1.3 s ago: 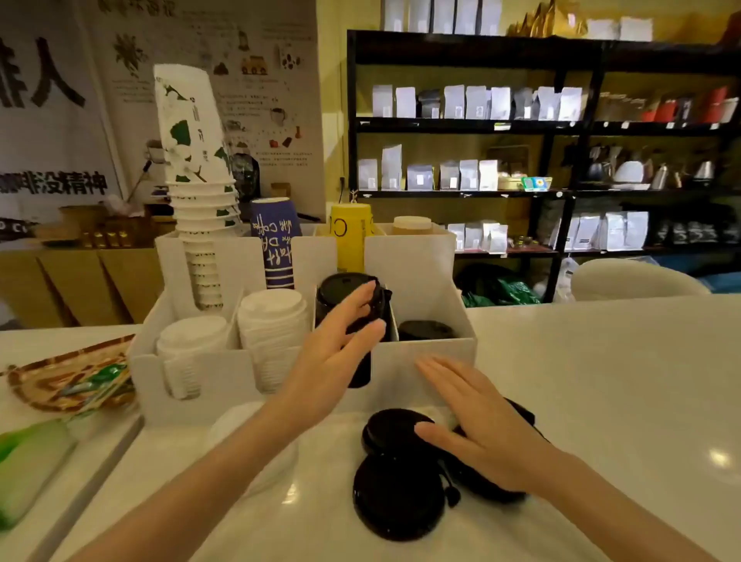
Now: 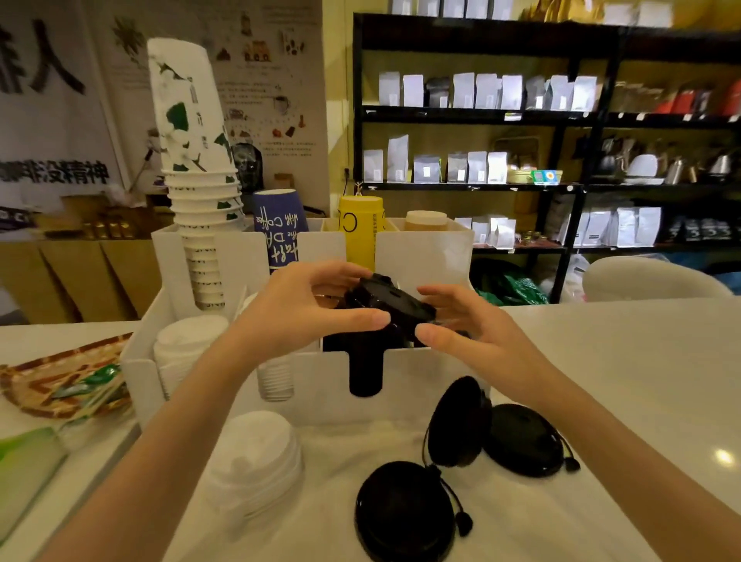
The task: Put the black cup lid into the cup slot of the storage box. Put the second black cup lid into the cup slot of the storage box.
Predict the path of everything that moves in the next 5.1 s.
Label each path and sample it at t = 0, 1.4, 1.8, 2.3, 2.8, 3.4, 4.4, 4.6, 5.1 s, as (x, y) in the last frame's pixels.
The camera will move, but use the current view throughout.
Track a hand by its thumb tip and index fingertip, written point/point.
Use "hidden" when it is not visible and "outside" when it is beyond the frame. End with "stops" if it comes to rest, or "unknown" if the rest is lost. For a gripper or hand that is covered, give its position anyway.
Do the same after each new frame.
black cup lid: (395, 301) (360, 282) (361, 282) (362, 283) (364, 287) (364, 287) (364, 287) (364, 287) hidden
black cup lid: (459, 421) (459, 421) (459, 421) (459, 421) (459, 421) (475, 442) (433, 332) (422, 282) (364, 270)
left hand: (396, 319)/(385, 272) (365, 298)/(352, 259) (377, 292)/(352, 258) (375, 298)/(349, 267) (372, 310)/(342, 267) (444, 429)/(435, 408) (392, 324)/(399, 302) (361, 276)/(366, 231) (364, 282)/(355, 242)
right hand: (418, 327)/(410, 282) (378, 292)/(387, 253) (388, 290)/(384, 256) (389, 294)/(389, 255) (470, 394)/(462, 373) (468, 469)/(464, 399) (461, 333)/(428, 328) (428, 305)/(430, 274) (368, 291)/(386, 245)

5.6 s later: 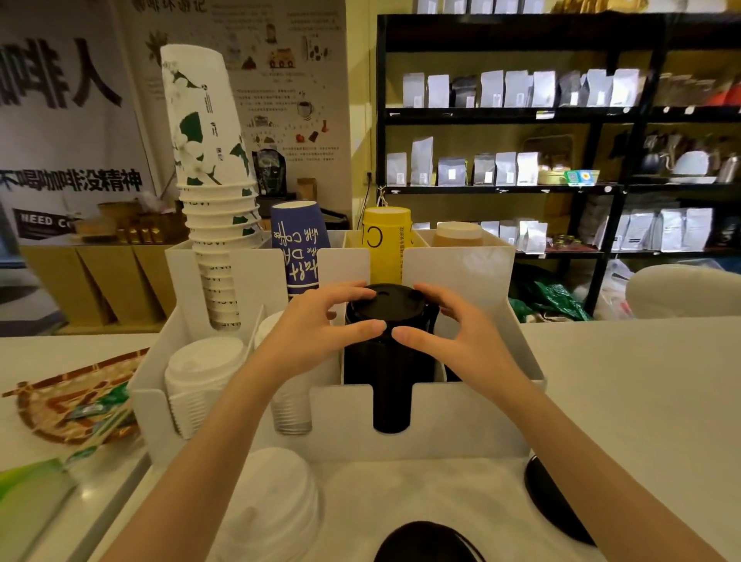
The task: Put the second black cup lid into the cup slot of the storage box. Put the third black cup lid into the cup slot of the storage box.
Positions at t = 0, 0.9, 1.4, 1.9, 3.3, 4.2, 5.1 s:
black cup lid: (389, 305) (393, 310) (420, 328) (420, 328) hidden hidden hidden
black cup lid: (558, 501) (558, 501) (591, 505) (616, 515) (415, 277) (393, 299) (388, 302)
left hand: (383, 319)/(381, 284) (394, 327)/(384, 287) (450, 327)/(430, 282) (624, 540)/(600, 458) (418, 294)/(390, 232) (409, 304)/(376, 268) (399, 317)/(379, 281)
right hand: (395, 329)/(408, 278) (439, 353)/(468, 278) (580, 545)/(587, 439) (589, 544)/(593, 500) (428, 313)/(447, 257) (414, 319)/(417, 283) (421, 313)/(412, 287)

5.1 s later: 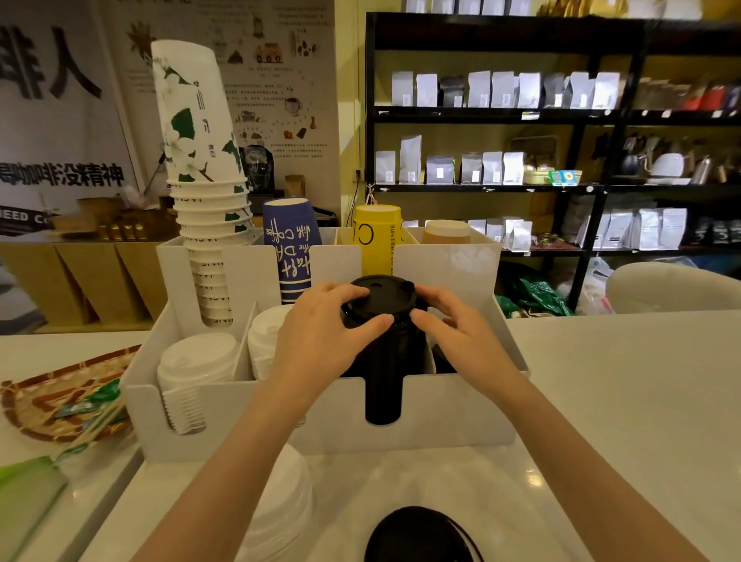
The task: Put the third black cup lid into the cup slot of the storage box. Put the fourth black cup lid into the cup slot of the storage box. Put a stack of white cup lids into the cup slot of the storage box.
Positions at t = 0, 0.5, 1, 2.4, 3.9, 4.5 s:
black cup lid: (419, 542) (419, 542) (418, 561) (389, 279) (384, 297) (381, 297)
left hand: (391, 312)/(371, 277) (388, 316)/(369, 287) (388, 370)/(361, 307) (383, 312)/(379, 256) (394, 319)/(372, 271) (317, 284)/(337, 291)
right hand: (412, 307)/(403, 282) (431, 346)/(446, 289) outside/(424, 472) (405, 306)/(412, 251) (405, 309)/(400, 271) (279, 454)/(286, 393)

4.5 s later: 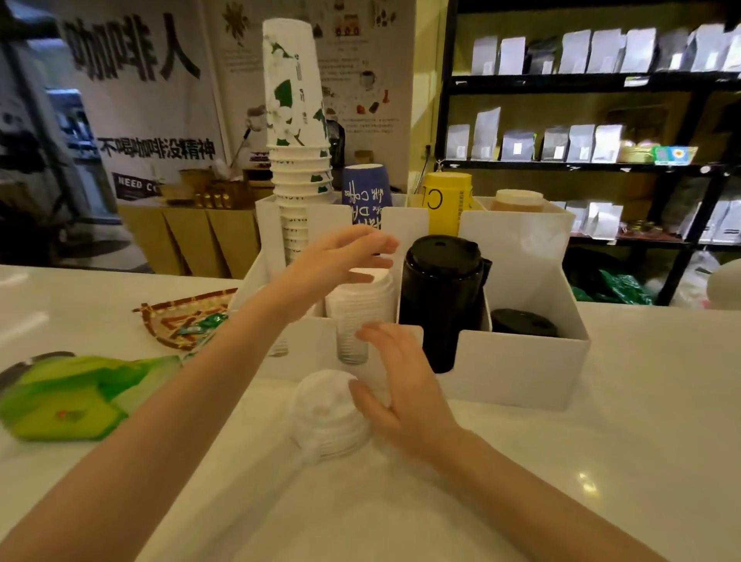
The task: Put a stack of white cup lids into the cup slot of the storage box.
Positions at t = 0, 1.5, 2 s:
stack of white cup lids: (330, 413) (281, 286) (284, 280)
left hand: (389, 235)/(404, 245) (276, 324)/(278, 256) (281, 306)/(278, 260)
right hand: (347, 374)/(355, 328) (283, 312)/(288, 254) (291, 297)/(288, 259)

